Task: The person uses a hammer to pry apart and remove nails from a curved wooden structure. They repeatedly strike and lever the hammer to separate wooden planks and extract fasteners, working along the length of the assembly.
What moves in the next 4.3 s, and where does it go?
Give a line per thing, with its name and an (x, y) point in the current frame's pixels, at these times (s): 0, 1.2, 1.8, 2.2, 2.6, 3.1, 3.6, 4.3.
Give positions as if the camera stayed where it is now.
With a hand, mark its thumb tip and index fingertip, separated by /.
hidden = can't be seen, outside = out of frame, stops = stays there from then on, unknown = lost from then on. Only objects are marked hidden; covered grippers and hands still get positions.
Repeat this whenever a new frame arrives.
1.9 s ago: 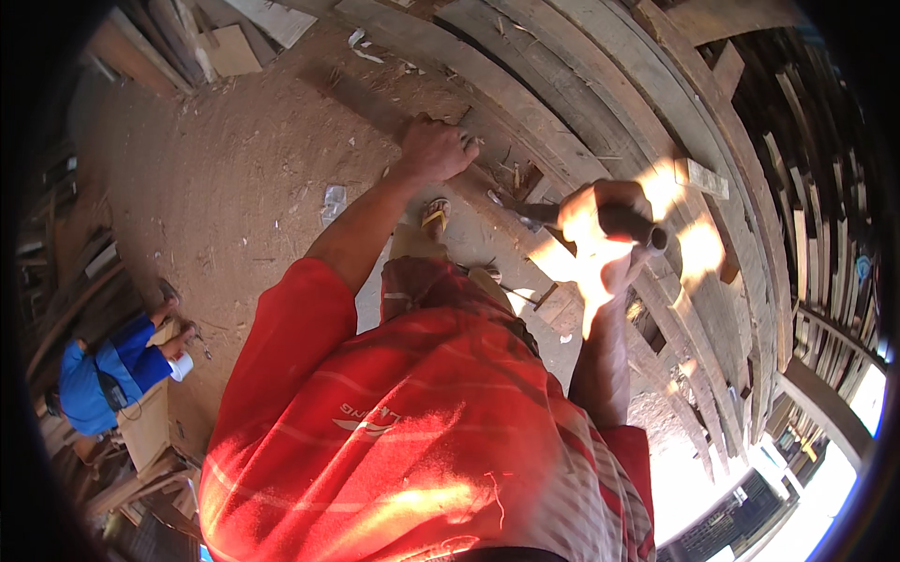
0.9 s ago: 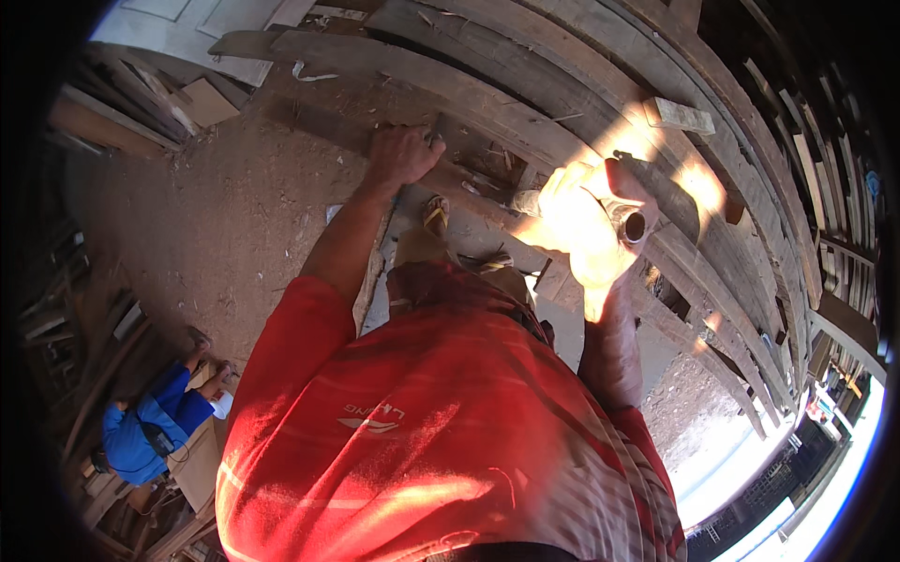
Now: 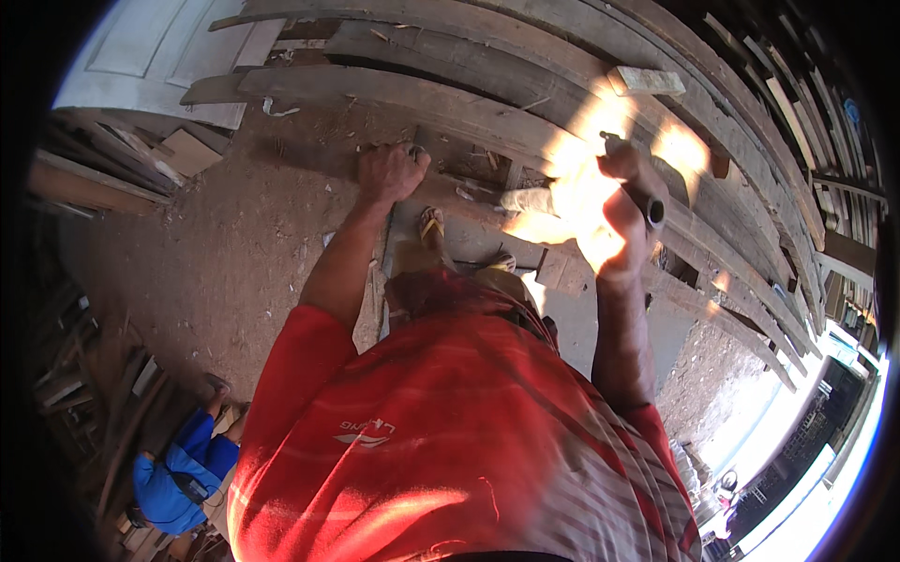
claw hammer with dark pipe handle: (584, 202) (460, 253) (606, 207) (611, 211) (612, 202) (579, 230) (622, 224) (671, 305)
left hand: (423, 158)/(407, 153) (430, 157)/(423, 158) (439, 154)/(431, 156) (441, 157)/(433, 158) (442, 153)/(433, 156) (442, 154)/(434, 157) (443, 156)/(434, 159) (552, 205)/(558, 204)
right hand: (535, 188)/(545, 196) (578, 200)/(571, 195) (627, 181)/(619, 176) (652, 194)/(637, 194) (651, 181)/(631, 172) (603, 213)/(597, 205) (708, 225)/(687, 232) (717, 330)/(699, 327)

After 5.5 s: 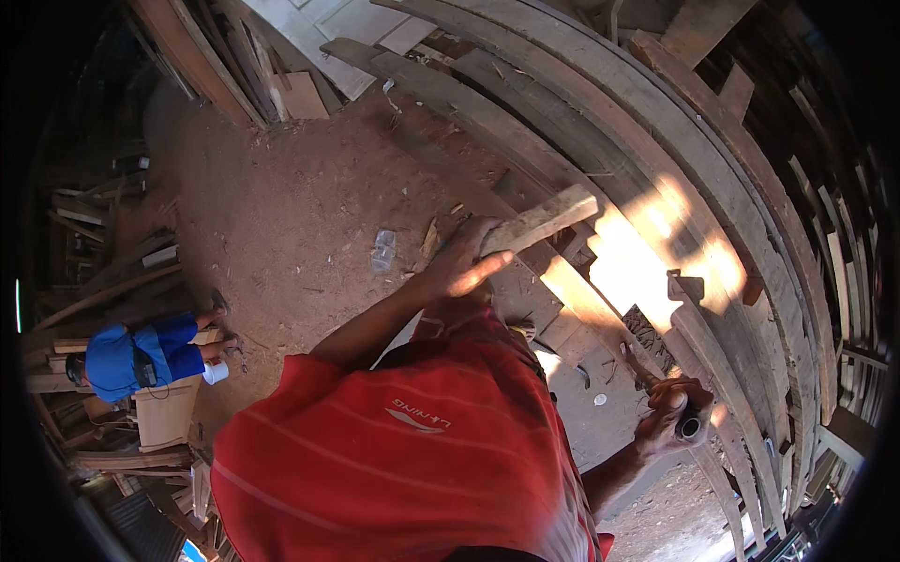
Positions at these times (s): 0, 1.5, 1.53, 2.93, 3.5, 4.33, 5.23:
claw hammer with dark pipe handle: (658, 391) (455, 122) (443, 112) (362, 76) (382, 74) (393, 74) (387, 90)
short pale wooden block: (539, 222) (523, 83) stops
left hand: (507, 259)/(500, 223) (379, 116)/(374, 131) (382, 115)/(379, 130) (407, 117)/(397, 131) (413, 116)/(401, 132) (407, 133)/(397, 145) (410, 128)/(405, 139)
right hand: (679, 392)/(675, 391) (482, 92)/(498, 108) (472, 76)/(487, 94) (342, 58)/(356, 65) (395, 40)/(408, 51) (398, 51)/(407, 60) (393, 74)/(399, 80)

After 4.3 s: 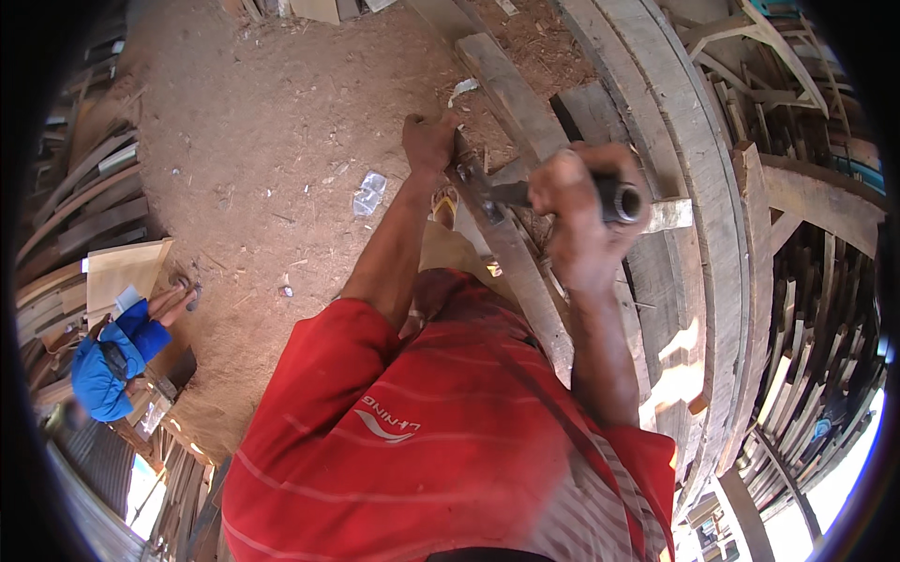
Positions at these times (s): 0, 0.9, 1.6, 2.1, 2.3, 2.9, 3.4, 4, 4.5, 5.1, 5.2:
claw hammer with dark pipe handle: (537, 194) (530, 250) (539, 251) (545, 279) (564, 247) (489, 126) (475, 127) (464, 170) (471, 160) (518, 181) (521, 227)
short pale wooden block: (658, 216) (658, 216) (658, 216) (658, 216) (653, 209) (415, 211) (474, 242) (489, 228) (487, 222) (484, 238) (493, 231)
left hand: (450, 119)/(429, 122) (457, 116)/(444, 121) (468, 116)/(451, 118) (609, 248)/(618, 193) (595, 242)/(623, 199) (385, 261)/(398, 216) (470, 270)/(455, 234) (491, 258)/(465, 236) (494, 249)/(466, 225) stops
right hand: (563, 156)/(567, 177) (553, 233)/(552, 239) (554, 229)/(558, 235) (502, 243)/(521, 244) (546, 221)/(552, 221) (451, 17)/(479, 40) (394, 9)/(437, 14) (445, 73)/(479, 92) (409, 66)/(447, 84) (477, 92)/(501, 112) (492, 135)/(514, 163)

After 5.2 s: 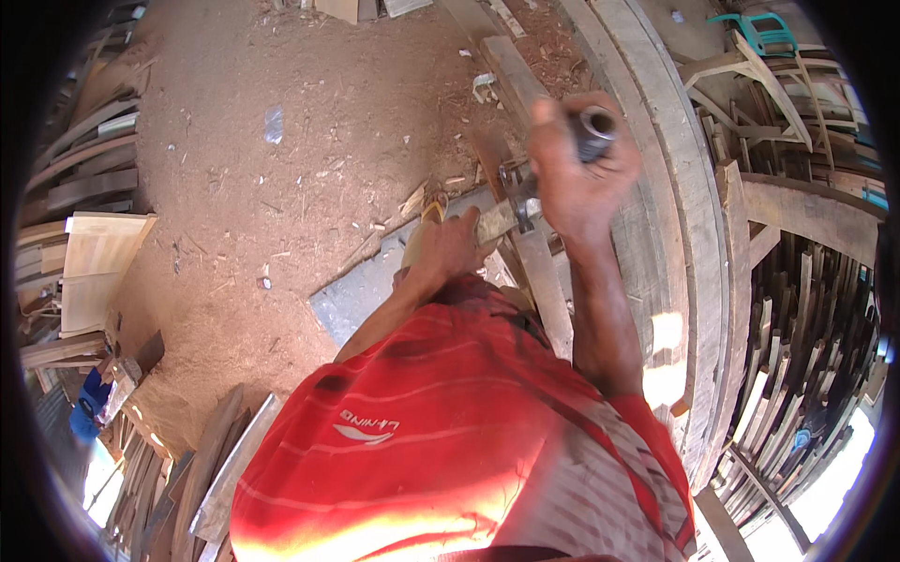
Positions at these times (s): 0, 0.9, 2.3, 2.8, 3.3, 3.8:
claw hammer with dark pipe handle: (548, 171) (601, 257) (598, 471) (625, 404) (548, 215) (519, 134)
short pale wooden block: (495, 221) (488, 240) (606, 383) (449, 129) (408, 146) (410, 143)
left hand: (496, 245)/(469, 216) (488, 254)/(464, 224) (559, 371)/(571, 346) (473, 135)/(456, 127) (442, 158)/(436, 149) (444, 161)/(434, 151)
right hand: (534, 92)/(546, 119) (680, 257)/(669, 262) (623, 475)/(610, 471) (647, 411)/(637, 389) (610, 150)/(596, 167) (535, 23)/(533, 49)

